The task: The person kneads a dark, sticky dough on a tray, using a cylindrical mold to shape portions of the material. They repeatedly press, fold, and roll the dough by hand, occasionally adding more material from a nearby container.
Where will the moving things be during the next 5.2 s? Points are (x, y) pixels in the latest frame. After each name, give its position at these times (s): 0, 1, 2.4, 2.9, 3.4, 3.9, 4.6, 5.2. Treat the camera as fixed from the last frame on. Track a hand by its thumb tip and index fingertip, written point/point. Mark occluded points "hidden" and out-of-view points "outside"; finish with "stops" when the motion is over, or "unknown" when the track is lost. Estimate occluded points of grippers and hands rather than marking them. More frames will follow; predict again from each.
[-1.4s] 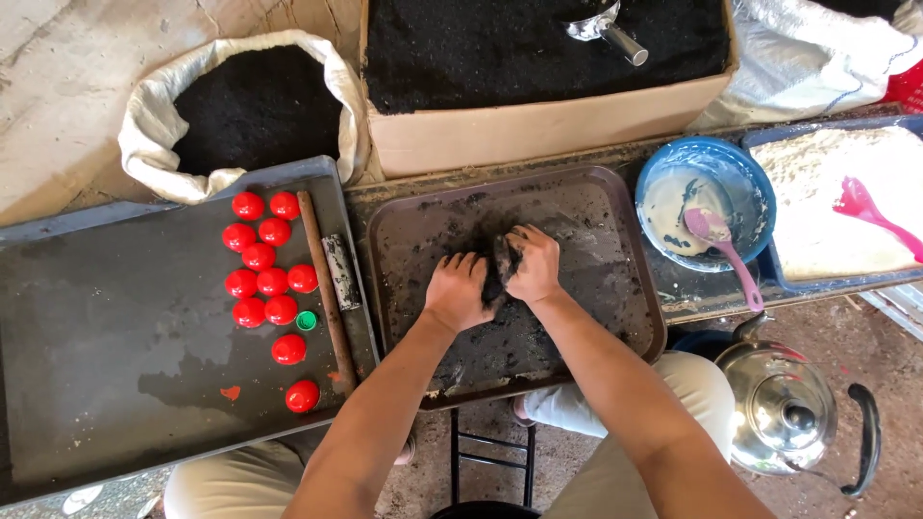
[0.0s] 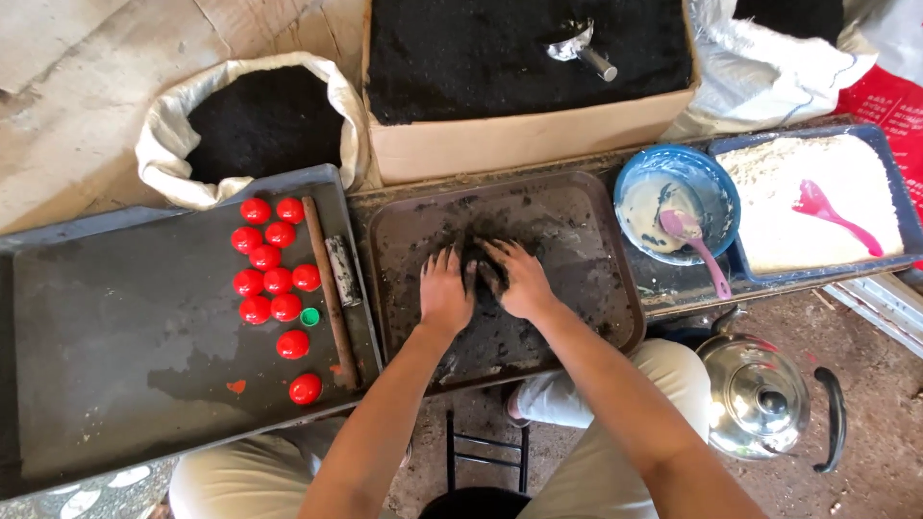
dark sticky dough: (480, 268) (478, 277) (483, 276) (485, 283) (490, 287) (489, 287) (483, 275) (485, 279)
left hand: (477, 263)/(458, 248) (473, 311)/(458, 261) (478, 319)/(460, 254) (475, 309)/(467, 264) (472, 298)/(470, 263) (476, 303)/(446, 265) (487, 273)/(467, 248) (474, 263)/(467, 258)
right hand: (481, 266)/(477, 244) (481, 272)/(489, 263) (476, 299)/(486, 233) (490, 301)/(490, 257) (499, 300)/(499, 272) (506, 303)/(504, 259) (487, 280)/(486, 245) (492, 272)/(495, 267)

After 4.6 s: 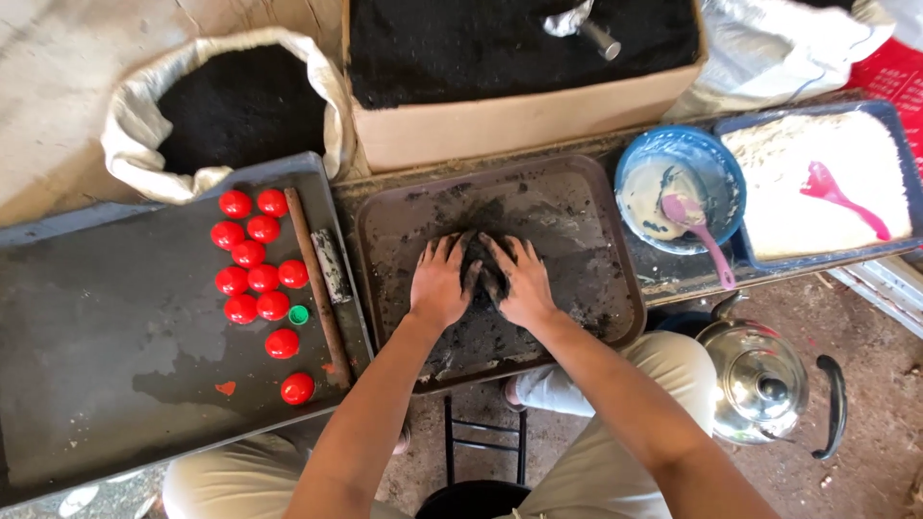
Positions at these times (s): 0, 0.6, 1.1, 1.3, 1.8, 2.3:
left hand: (484, 263)/(463, 237) (470, 252)/(463, 247) (455, 275)/(450, 248) (466, 280)/(462, 253) (478, 279)/(468, 238) (465, 266)/(454, 239)
right hand: (484, 271)/(483, 234) (490, 262)/(493, 257) (513, 287)/(513, 265) (511, 283)/(509, 254) (510, 261)/(509, 253) (520, 288)/(512, 238)

